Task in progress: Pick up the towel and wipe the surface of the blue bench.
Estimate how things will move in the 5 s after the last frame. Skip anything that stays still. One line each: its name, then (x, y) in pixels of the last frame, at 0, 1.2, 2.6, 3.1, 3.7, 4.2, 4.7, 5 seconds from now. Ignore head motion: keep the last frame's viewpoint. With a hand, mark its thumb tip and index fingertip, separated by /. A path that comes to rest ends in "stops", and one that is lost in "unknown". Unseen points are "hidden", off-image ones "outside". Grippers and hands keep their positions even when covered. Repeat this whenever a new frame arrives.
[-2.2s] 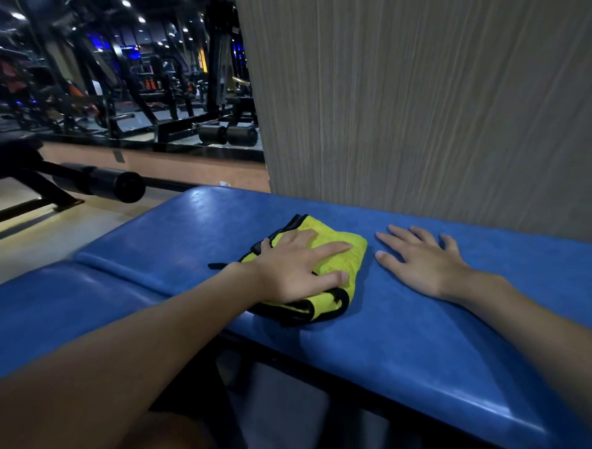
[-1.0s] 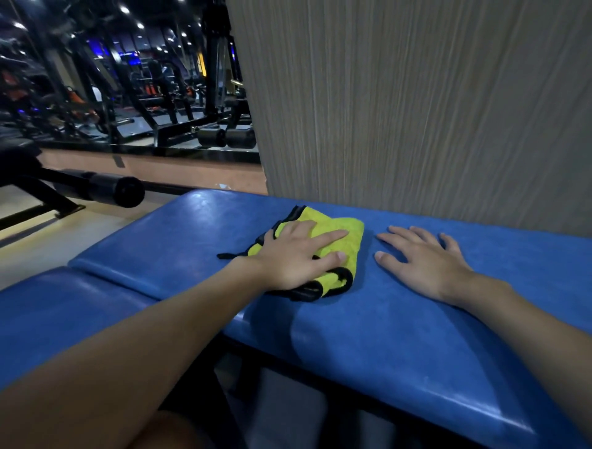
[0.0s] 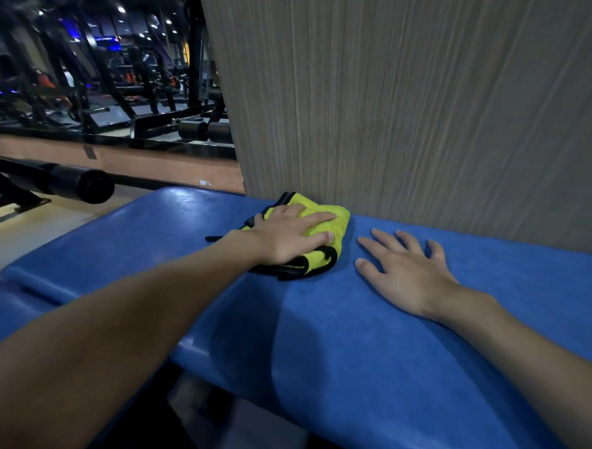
yellow towel with black trim: (298, 235) (235, 308) (239, 297) (250, 269) (283, 223) (225, 289) (227, 277) (265, 230)
left hand: (328, 234)/(331, 212) (272, 311)/(288, 267) (272, 300)/(289, 260) (281, 267)/(295, 238) (311, 219)/(313, 203) (252, 292)/(273, 254) (259, 277)/(273, 245) (288, 226)/(295, 209)
right hand: (359, 256)/(359, 235) (359, 256)/(361, 237) (356, 255)/(360, 239) (333, 248)/(336, 228) (333, 248)/(336, 229) (332, 248)/(337, 233) (311, 245)/(315, 228) (312, 244)/(314, 226)

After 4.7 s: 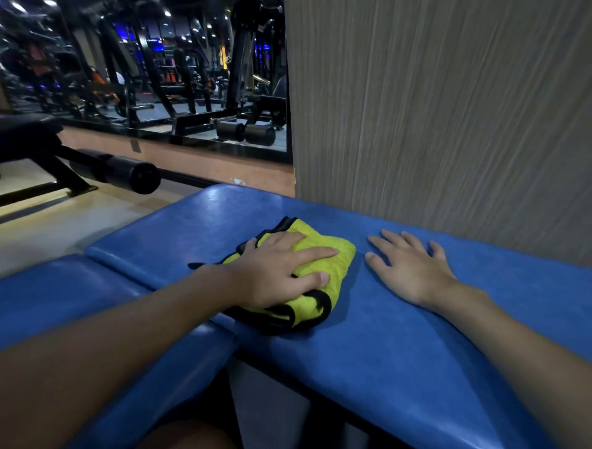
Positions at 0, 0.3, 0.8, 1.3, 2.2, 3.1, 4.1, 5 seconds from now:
yellow towel with black trim: (291, 274) (320, 232) (316, 234) (261, 301) (309, 223) (269, 258) (264, 255) (276, 225)
left hand: (325, 277)/(334, 247) (345, 231)/(348, 214) (343, 234)/(346, 216) (289, 306)/(307, 268) (336, 222)/(338, 208) (291, 257)/(308, 234) (286, 255)/(302, 232) (298, 222)/(308, 208)
right hand: (368, 251)/(368, 235) (368, 250)/(368, 233) (368, 250)/(367, 235) (363, 239)/(366, 231) (359, 252)/(362, 234) (343, 241)/(348, 226) (343, 242)/(347, 228) (323, 235)/(331, 218)

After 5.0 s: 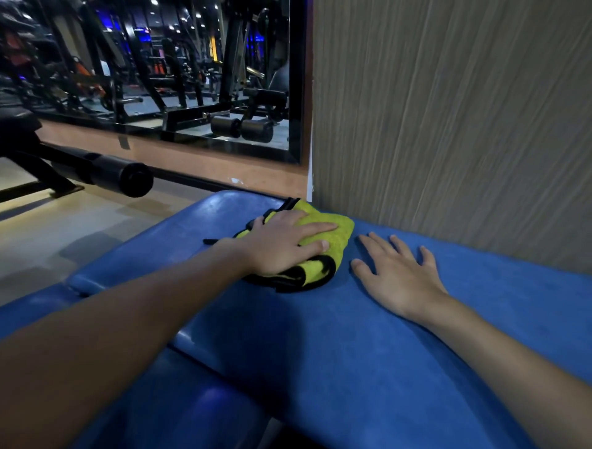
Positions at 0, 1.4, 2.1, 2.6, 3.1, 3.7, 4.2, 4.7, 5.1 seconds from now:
yellow towel with black trim: (298, 244) (261, 259) (267, 246) (210, 297) (267, 225) (248, 240) (188, 290) (256, 220) (259, 216)
left hand: (326, 242)/(333, 223) (284, 257)/(301, 233) (290, 245)/(301, 223) (255, 301)/(264, 257) (299, 224)/(299, 205) (277, 241)/(282, 219) (221, 294)/(237, 256) (283, 219)/(285, 202) (287, 212)/(286, 199)
right hand: (355, 257)/(360, 234) (330, 253)/(338, 232) (330, 253)/(337, 233) (312, 237)/(318, 219) (314, 245)/(320, 226) (314, 245)/(319, 228) (306, 244)/(313, 226) stops

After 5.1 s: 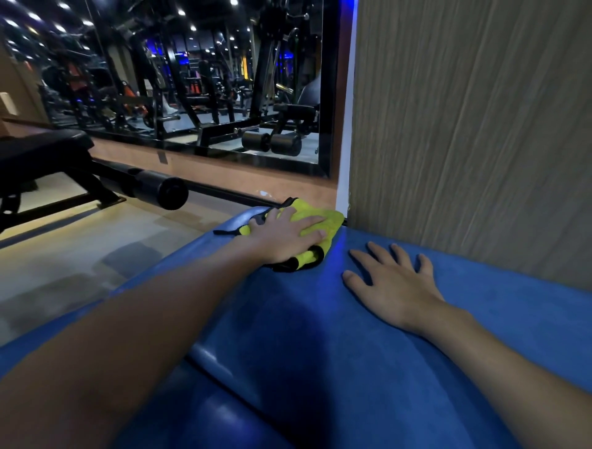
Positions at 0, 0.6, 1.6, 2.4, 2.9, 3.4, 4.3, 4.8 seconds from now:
yellow towel with black trim: (294, 234) (209, 309) (264, 233) (220, 251) (274, 221) (274, 230) (341, 257) (453, 290)
left hand: (323, 231)/(321, 216) (238, 313)/(256, 276) (290, 231)/(289, 217) (240, 244)/(242, 228) (304, 213)/(300, 202) (249, 232)/(250, 214) (300, 267)/(294, 246) (393, 310)/(386, 273)
right hand: (347, 269)/(351, 247) (338, 248)/(343, 246) (334, 265)/(337, 246) (334, 266)/(339, 248) (333, 265)/(338, 248) (273, 208)/(280, 187) (310, 252)/(318, 229) (424, 281)/(421, 249)

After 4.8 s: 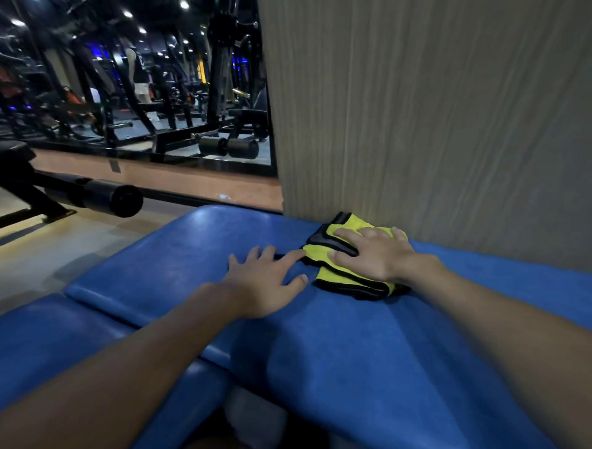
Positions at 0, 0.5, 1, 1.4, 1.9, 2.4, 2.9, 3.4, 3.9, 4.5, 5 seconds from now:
yellow towel with black trim: (355, 256) (473, 281) outside outside outside outside outside outside outside outside (425, 296)
left hand: (304, 273)/(303, 247) (421, 290)/(411, 255) (517, 317)/(488, 281) outside outside outside outside outside outside outside (490, 297)/(472, 263)
right hand: (330, 250)/(334, 228) (449, 267)/(443, 243) (567, 288)/(551, 261) outside outside outside outside outside outside outside (564, 327)/(539, 293)

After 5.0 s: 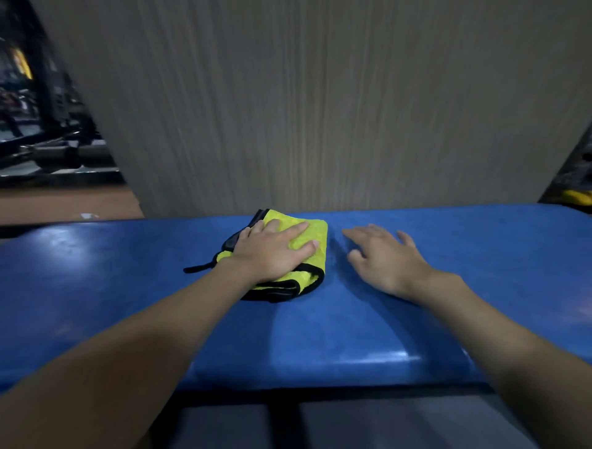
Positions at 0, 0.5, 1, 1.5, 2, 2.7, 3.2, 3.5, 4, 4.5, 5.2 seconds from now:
yellow towel with black trim: (276, 256) (183, 263) (66, 268) outside outside (71, 295) (99, 293) (113, 292) (205, 284) (295, 282) (393, 281)
left hand: (314, 242)/(306, 220) (217, 247)/(214, 227) (97, 247)/(103, 232) (39, 246)/(32, 236) (37, 265)/(26, 250) (35, 267)/(57, 259) (25, 294)/(45, 277) (38, 299)/(59, 275) (126, 297)/(130, 272) (220, 283)/(221, 267) (315, 283)/(308, 263)
right hand: (355, 248)/(345, 231) (224, 254)/(231, 237) (138, 273)/(149, 257) (140, 272)/(151, 254) (169, 264)/(178, 248) (85, 251)/(94, 231) (43, 303)/(71, 275) (57, 304)/(73, 274) (163, 289)/(166, 263) (260, 285)/(253, 260) (362, 280)/(346, 255)

